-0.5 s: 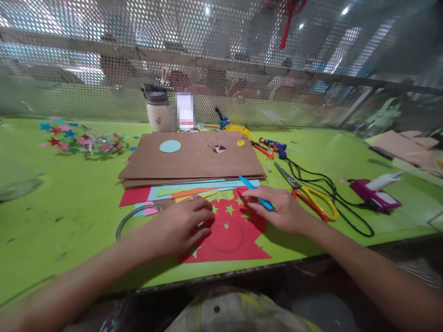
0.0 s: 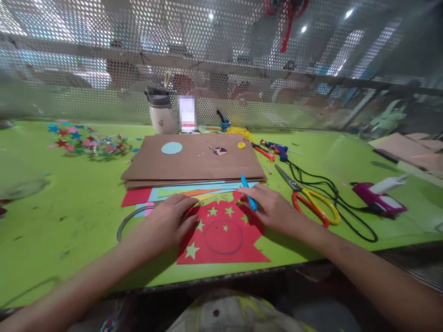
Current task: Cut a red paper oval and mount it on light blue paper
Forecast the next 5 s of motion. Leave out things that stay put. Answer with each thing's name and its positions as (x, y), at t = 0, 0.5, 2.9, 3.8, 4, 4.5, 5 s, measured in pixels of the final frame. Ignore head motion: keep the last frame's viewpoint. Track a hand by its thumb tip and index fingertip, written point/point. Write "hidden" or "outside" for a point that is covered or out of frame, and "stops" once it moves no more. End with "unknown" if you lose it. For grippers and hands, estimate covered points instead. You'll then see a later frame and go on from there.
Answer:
red paper with star cutouts: (223, 232) (224, 235) (211, 257) (201, 160) (178, 139) (115, 96) (161, 124)
red and yellow scissors: (305, 195) (305, 195) (312, 206) (303, 199) (301, 197) (211, 202) (209, 200)
blue pen: (248, 194) (220, 157) (145, 202) stops
left hand: (197, 215)/(198, 207) (205, 226)/(200, 210) (214, 290)/(212, 323) (197, 176)/(198, 171) (186, 162)/(185, 161) (154, 139)/(149, 138) (177, 154)/(177, 147)
right hand: (246, 206)/(237, 194) (226, 177)/(217, 168) (293, 215)/(291, 204) unknown

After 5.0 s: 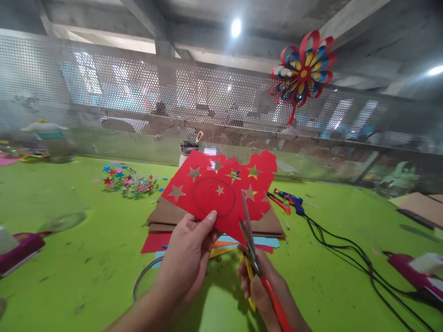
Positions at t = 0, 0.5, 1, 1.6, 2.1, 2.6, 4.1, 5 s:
red paper with star cutouts: (220, 192) (218, 196) (218, 197) (228, 203) (229, 204) (229, 204) (233, 207) (232, 212)
left hand: (222, 211)/(218, 203) (222, 214)/(218, 206) (224, 216)/(219, 204) (228, 222)/(227, 215) (229, 222)/(230, 214) (230, 223)/(229, 214) (233, 226)/(230, 218) (219, 214)/(222, 210)
right hand: (250, 272)/(236, 256) (247, 273)/(235, 255) (251, 276)/(238, 263) (255, 271)/(241, 267) (261, 275)/(242, 269) unknown

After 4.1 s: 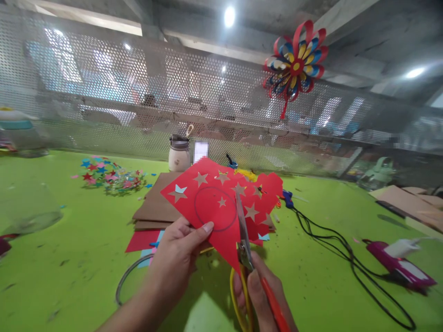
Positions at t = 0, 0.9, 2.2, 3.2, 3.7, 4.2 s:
red paper with star cutouts: (221, 203) (220, 208) (221, 211) (222, 219) stops
red and yellow scissors: (246, 258) (244, 263) (244, 265) (244, 271) stops
left hand: (221, 222)/(218, 214) (207, 210)/(210, 206) (210, 212)/(212, 210) (214, 215)/(217, 208) (212, 216)/(214, 206) (212, 214)/(216, 211)
right hand: (248, 271)/(232, 267) (250, 275)/(229, 273) (249, 278)/(227, 267) (254, 285)/(227, 274) (252, 282)/(227, 271) (244, 278)/(224, 273)

